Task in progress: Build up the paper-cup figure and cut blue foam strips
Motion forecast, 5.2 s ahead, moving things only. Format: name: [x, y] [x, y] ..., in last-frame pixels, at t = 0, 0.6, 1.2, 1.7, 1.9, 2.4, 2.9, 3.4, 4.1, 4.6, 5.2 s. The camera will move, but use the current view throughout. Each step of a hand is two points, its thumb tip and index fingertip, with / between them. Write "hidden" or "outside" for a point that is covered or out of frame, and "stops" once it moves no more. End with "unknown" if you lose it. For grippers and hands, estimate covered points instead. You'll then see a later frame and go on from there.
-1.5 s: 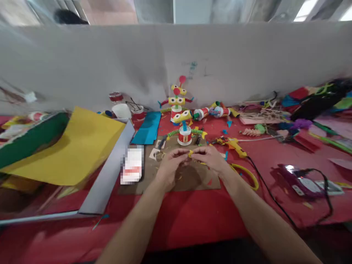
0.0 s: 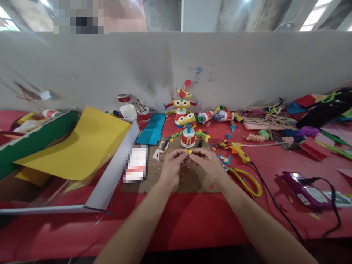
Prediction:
small yellow foam piece: [190, 152] [191, 153] [192, 153] [193, 154] [192, 153] [192, 151] [193, 153] [184, 150] stops
scissors with red and yellow handles: [237, 176] [237, 176] [237, 176] [237, 176] [237, 176] [237, 176] [237, 176] [226, 171] [215, 183] [208, 185] [207, 184]
left hand: [190, 153]/[188, 152] [188, 153]/[189, 152] [191, 153]/[189, 154] [193, 155]/[192, 154] [193, 154]/[191, 154] [193, 154]/[192, 152] [194, 155]/[192, 153] [186, 152]/[183, 152] stops
right hand: [191, 154]/[189, 153] [194, 153]/[193, 155] [195, 154]/[194, 156] [194, 156]/[193, 157] [194, 155]/[191, 157] [194, 153]/[192, 154] [193, 154]/[191, 156] [237, 180]/[232, 171] [222, 194]/[220, 174] [216, 194]/[210, 174] [214, 194]/[211, 173]

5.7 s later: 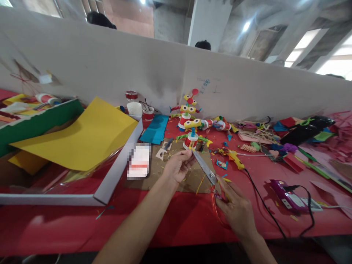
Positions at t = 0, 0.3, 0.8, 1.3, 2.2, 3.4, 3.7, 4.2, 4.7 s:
small yellow foam piece: [191, 149] [191, 149] [198, 154] [205, 161] [195, 153] stops
scissors with red and yellow handles: [215, 181] [217, 181] [223, 177] [232, 175] stops
yellow hot glue gun: [232, 156] [232, 156] [232, 156] [232, 156] [237, 152] [228, 162] [229, 163] [239, 152] [230, 153]
left hand: [192, 152]/[190, 153] [191, 151]/[190, 151] [200, 155]/[198, 156] [208, 166]/[205, 164] [193, 156]/[193, 155] [198, 155]/[195, 155] stops
right hand: [219, 193]/[215, 175] [222, 193]/[218, 177] [229, 180]/[224, 172] [206, 163]/[203, 164] [235, 162]/[236, 157] [228, 175]/[230, 168] [230, 175]/[232, 169] [238, 158]/[238, 157] [224, 154]/[224, 153]

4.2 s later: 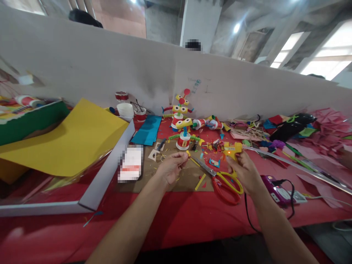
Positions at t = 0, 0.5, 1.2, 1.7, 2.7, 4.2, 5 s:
yellow hot glue gun: [229, 150] [222, 151] [232, 150] stops
right hand: [227, 156]/[228, 156] [216, 153]/[216, 151] [189, 156]/[190, 155] [191, 156]/[191, 155] [190, 156]/[188, 155] [191, 157]/[189, 155] [194, 155]/[194, 156]

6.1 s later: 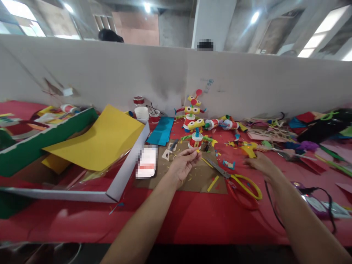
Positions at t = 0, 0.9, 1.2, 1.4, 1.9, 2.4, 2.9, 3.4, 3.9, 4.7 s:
yellow hot glue gun: [247, 148] [234, 157] [231, 157] [229, 158] [229, 158] [230, 158] [237, 156] [232, 157] [242, 147] [241, 157]
left hand: [196, 153]/[196, 149] [197, 154]/[194, 151] [198, 155]/[195, 152] [198, 155]/[195, 152] [198, 155]/[196, 153] [198, 156]/[196, 153] [198, 156]/[196, 153] [200, 156]/[197, 153] [195, 156]/[194, 153] [187, 166]/[193, 168]
right hand: [240, 156]/[242, 155] [231, 166]/[229, 161] unknown

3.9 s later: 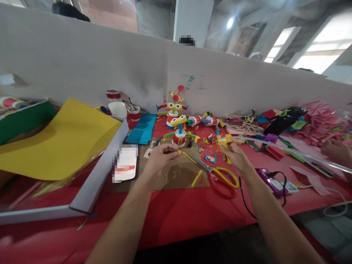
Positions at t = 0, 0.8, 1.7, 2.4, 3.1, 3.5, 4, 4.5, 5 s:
small yellow foam piece: [179, 152] hidden hidden [175, 165] [175, 165] [176, 165] [176, 166] [177, 158] [178, 166]
yellow hot glue gun: [222, 142] [221, 152] stops
left hand: [179, 153]/[177, 151] [171, 165]/[178, 166] [177, 166]/[177, 168] [163, 158]/[171, 157] [165, 159]/[170, 158] [165, 159]/[170, 158] [165, 162]/[170, 159] [176, 161]/[177, 154] [165, 150]/[166, 145]
right hand: [219, 147]/[221, 148] [193, 160]/[189, 159] [192, 164]/[188, 164] [185, 167]/[179, 165] [184, 163]/[175, 162] [177, 164]/[175, 164] [178, 167]/[177, 167] [179, 160]/[179, 154] [199, 137]/[197, 136]

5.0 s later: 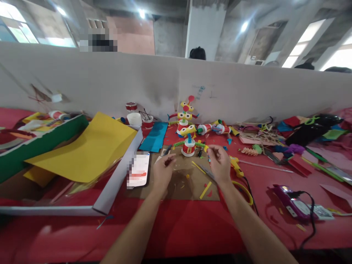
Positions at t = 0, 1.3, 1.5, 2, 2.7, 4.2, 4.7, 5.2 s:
left hand: [175, 159]/[176, 154] [190, 140]/[178, 129] [194, 140]/[181, 129] [192, 140]/[181, 129] [179, 150]/[171, 140] [186, 137]/[183, 124] [184, 138]/[182, 125] [183, 137]/[182, 124]
right hand: [209, 148]/[207, 147] [195, 136]/[191, 129] [196, 137]/[192, 129] [191, 135]/[189, 131] [190, 136]/[187, 133] [196, 131]/[191, 130] [198, 130]/[192, 126] [211, 138]/[209, 133]

